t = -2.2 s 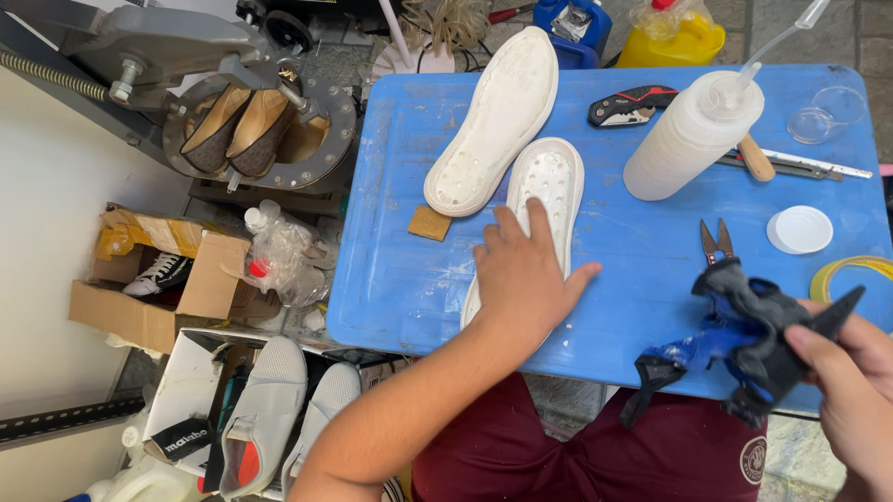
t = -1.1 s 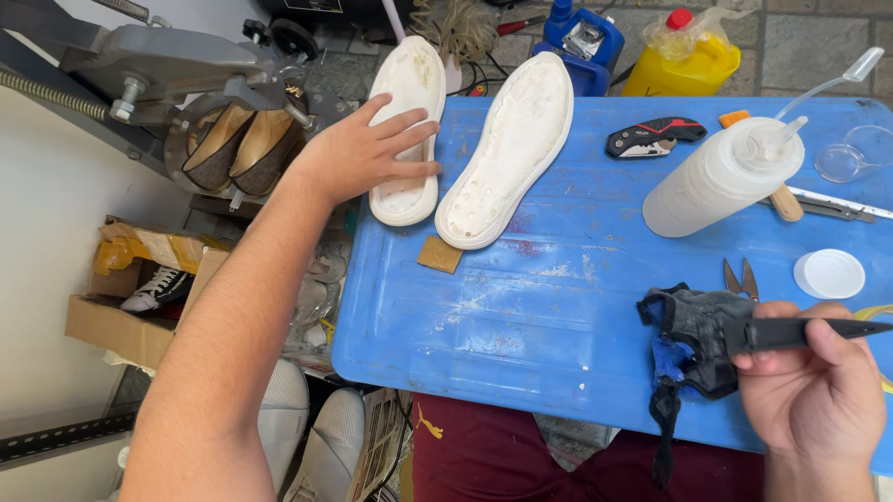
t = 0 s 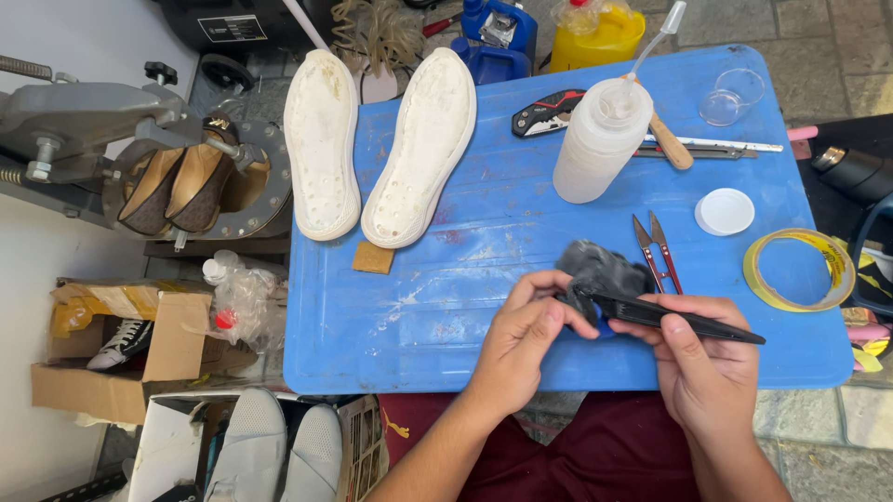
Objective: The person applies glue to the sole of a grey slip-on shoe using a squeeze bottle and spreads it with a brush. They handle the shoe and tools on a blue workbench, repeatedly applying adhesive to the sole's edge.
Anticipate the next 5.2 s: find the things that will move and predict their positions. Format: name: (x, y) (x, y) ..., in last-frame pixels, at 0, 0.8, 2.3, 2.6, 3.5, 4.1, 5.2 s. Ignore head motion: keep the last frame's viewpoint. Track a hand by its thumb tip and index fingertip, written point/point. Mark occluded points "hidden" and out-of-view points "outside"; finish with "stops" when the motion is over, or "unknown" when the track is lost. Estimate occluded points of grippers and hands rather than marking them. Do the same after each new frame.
black brush: (670, 319) (665, 353) (701, 364) (692, 374) (672, 348) (633, 358) hidden
dark grey and blue rag: (597, 283) (585, 391) (532, 421) stops
left hand: (557, 314)/(578, 331) (576, 346)/(542, 354) (608, 403)/(599, 345) (606, 339)/(604, 331) (559, 320)/(568, 315) (584, 338)/(547, 345) (666, 342)/(668, 254)
right hand: (676, 322)/(669, 302) (658, 341)/(661, 331) (727, 367)/(710, 362) (696, 374)/(682, 363) (703, 344)/(685, 333) (645, 382)/(637, 346) (626, 374)/(627, 358)

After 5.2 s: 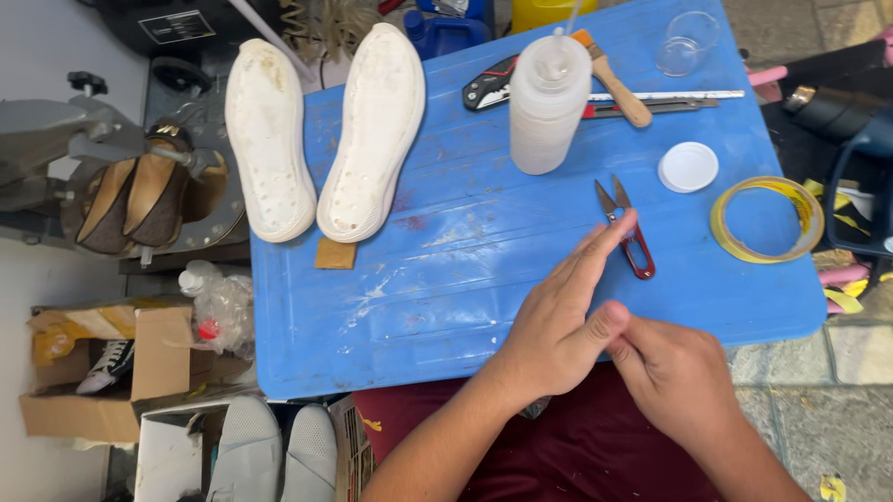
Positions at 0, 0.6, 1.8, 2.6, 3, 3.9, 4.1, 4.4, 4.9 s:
black brush: hidden (573, 316) (557, 330) (574, 339) (586, 292) (556, 309) (565, 286) (564, 281) (540, 300)
grey slip-on shoe: (310, 457) (310, 457) (310, 457) (310, 457) (310, 457) (310, 457) (310, 457) (324, 496) outside
left hand: (616, 302)/(624, 210) (513, 290)/(511, 181) (542, 300)/(554, 313) (558, 244)/(613, 249) (570, 307)/(554, 226) (411, 310)/(427, 320) (319, 409)/(324, 401) outside outside
right hand: (602, 339)/(603, 322) (569, 327)/(571, 321) (571, 338)/(576, 363) (548, 347)/(550, 351) (596, 302)/(591, 331) (558, 325)/(536, 311) (562, 302)/(544, 273) (558, 275)/(537, 257) (521, 308)/(517, 304)

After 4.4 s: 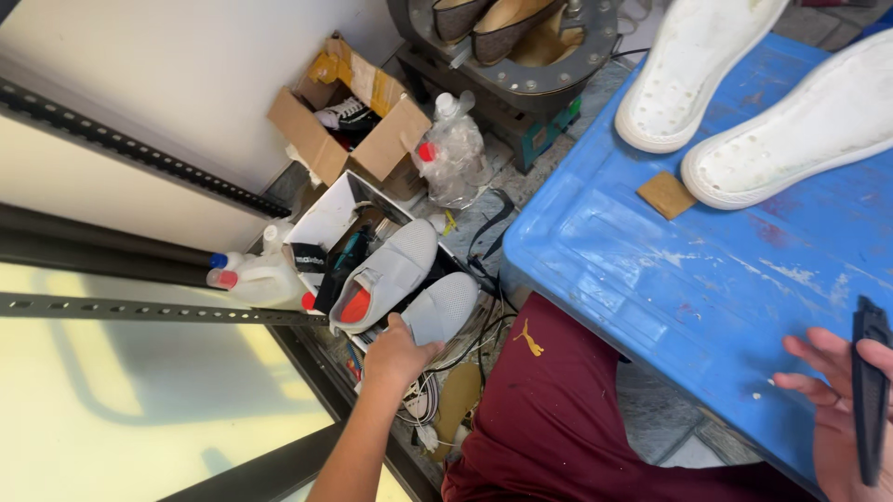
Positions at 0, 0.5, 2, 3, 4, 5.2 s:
black brush: (871, 388) (871, 387) outside outside outside outside
grey slip-on shoe: (430, 321) (418, 327) (750, 328) (771, 341) (795, 373) (793, 373)
left hand: (439, 344)/(396, 326) (407, 342)/(396, 319) (772, 293)/(787, 259) (822, 317)/(830, 270) (850, 363)/(862, 297) (852, 365)/(866, 301)
right hand: (872, 377)/(860, 342) (837, 375)/(822, 365) outside outside outside outside

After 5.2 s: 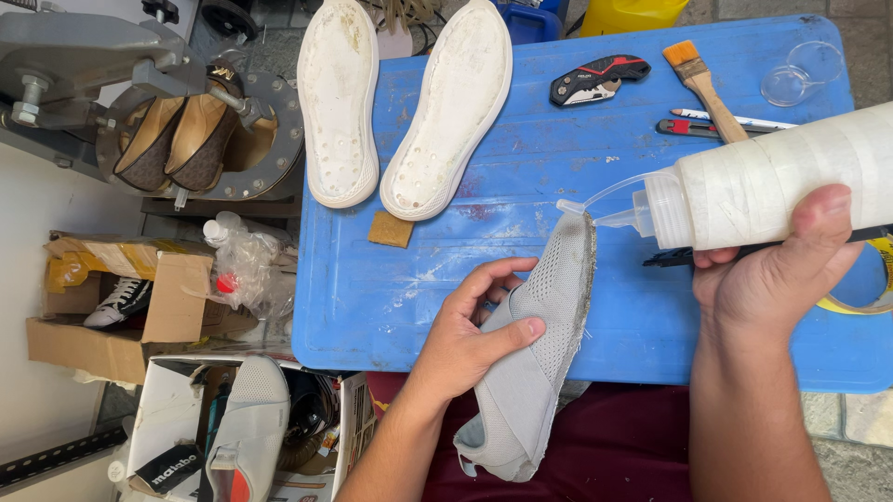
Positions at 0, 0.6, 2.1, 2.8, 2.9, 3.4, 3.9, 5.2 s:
black brush: (746, 250) (717, 274) (667, 368) (828, 439) (844, 437) (852, 419) (860, 400) (814, 394)
dark grey and blue rag: hidden hidden hidden (658, 371) (676, 358) (678, 341) (693, 350) (694, 371)
grey slip-on shoe: (533, 349) (503, 309) (488, 280) stops
white squeeze bottle: (774, 184) (762, 198) (695, 275) outside outside outside outside (873, 342)
left hand: (543, 328)/(535, 266) (514, 289)/(506, 232) (459, 380)/(447, 373) (632, 379)/(611, 346) (663, 368)/(639, 321) (660, 354)/(650, 314) (683, 371)/(675, 315) (693, 339)/(643, 276)
right hand: (837, 205)/(767, 195) (867, 197)/(748, 184) (777, 259)/(684, 247) outside outside/(889, 352) outside/(869, 342) outside/(865, 335) outside/(800, 320)

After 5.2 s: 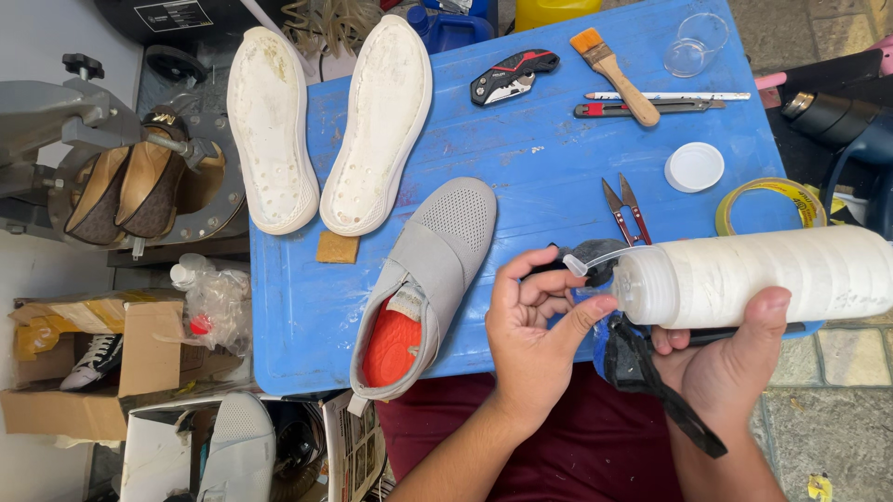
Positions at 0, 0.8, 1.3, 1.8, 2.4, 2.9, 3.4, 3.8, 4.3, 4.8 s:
black brush: (719, 335) (693, 334) (700, 343) (794, 406) outside outside (740, 309) (689, 277) (689, 248) (694, 239)
dark grey and blue rag: (614, 332) (583, 293) (549, 278) (599, 280) outside (883, 214) hidden hidden hidden hidden
grey slip-on shoe: (424, 286) (424, 286) (424, 286) (424, 286) (424, 286) (424, 286) (424, 286) (448, 273) (492, 320) (491, 321)
white squeeze bottle: (754, 278) (726, 273) (732, 263) (854, 314) outside outside (778, 225) (718, 199) (703, 177) (707, 171)
left hand: (607, 303)/(557, 251) (609, 310)/(584, 281) (606, 348)/(579, 285) (599, 317)/(617, 291) (891, 370)/outside (844, 354)/(862, 310) (459, 298)/(470, 273) (466, 272)/(440, 199) (484, 321)/(479, 255) (486, 325)/(478, 258)
right hand: (795, 296)/(703, 268) (777, 291)/(684, 263) (834, 266)/(724, 237) outside/(839, 275) outside outside (875, 211)/(765, 197) (804, 198)/(697, 193) (764, 189)/(683, 192) (746, 181)/(696, 180)

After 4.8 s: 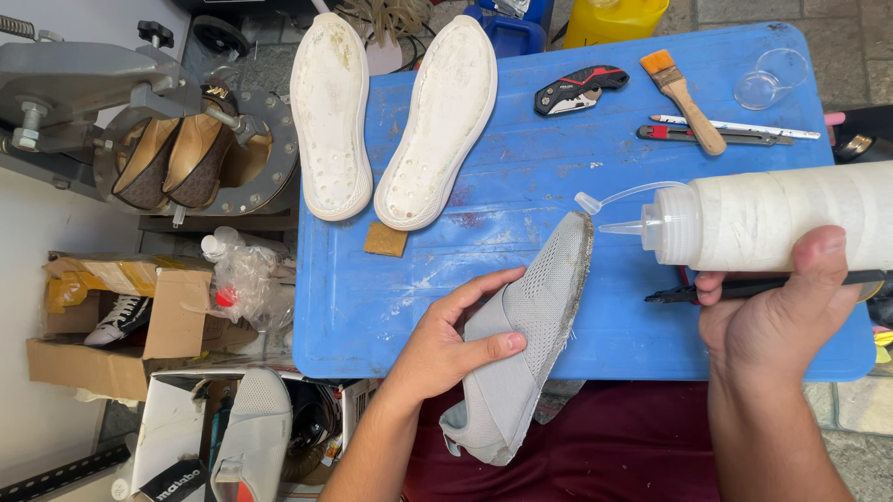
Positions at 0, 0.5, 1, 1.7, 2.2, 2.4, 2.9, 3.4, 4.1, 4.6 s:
black brush: (756, 287) (753, 284) (752, 298) (745, 312) (742, 313) (742, 308) (727, 327) (717, 336) (701, 348) (688, 361)
grey slip-on shoe: (523, 337) (525, 340) (520, 339) (520, 335) (519, 335) (518, 336) (515, 333) (512, 329) stops
white squeeze bottle: (781, 219) (778, 216) (774, 233) (771, 249) (769, 249) (770, 243) (758, 261) (753, 272) (737, 287) (713, 301)
left hand: (524, 344)/(521, 273) (526, 347)/(525, 276) (523, 342)/(522, 274) (522, 338)/(519, 271) (522, 337)/(519, 270) (523, 338)/(519, 271) (520, 330)/(517, 266) (515, 322)/(512, 263) (514, 310)/(509, 257) (511, 306)/(508, 256)
right hand: (829, 237)/(765, 226) (823, 230)/(761, 222) (819, 251)/(756, 232) (809, 269)/(758, 233) (804, 268)/(755, 231) (807, 260)/(751, 233) (779, 277)/(741, 249) (760, 284)/(724, 260) (735, 299)/(703, 271) (713, 316)/(687, 282)

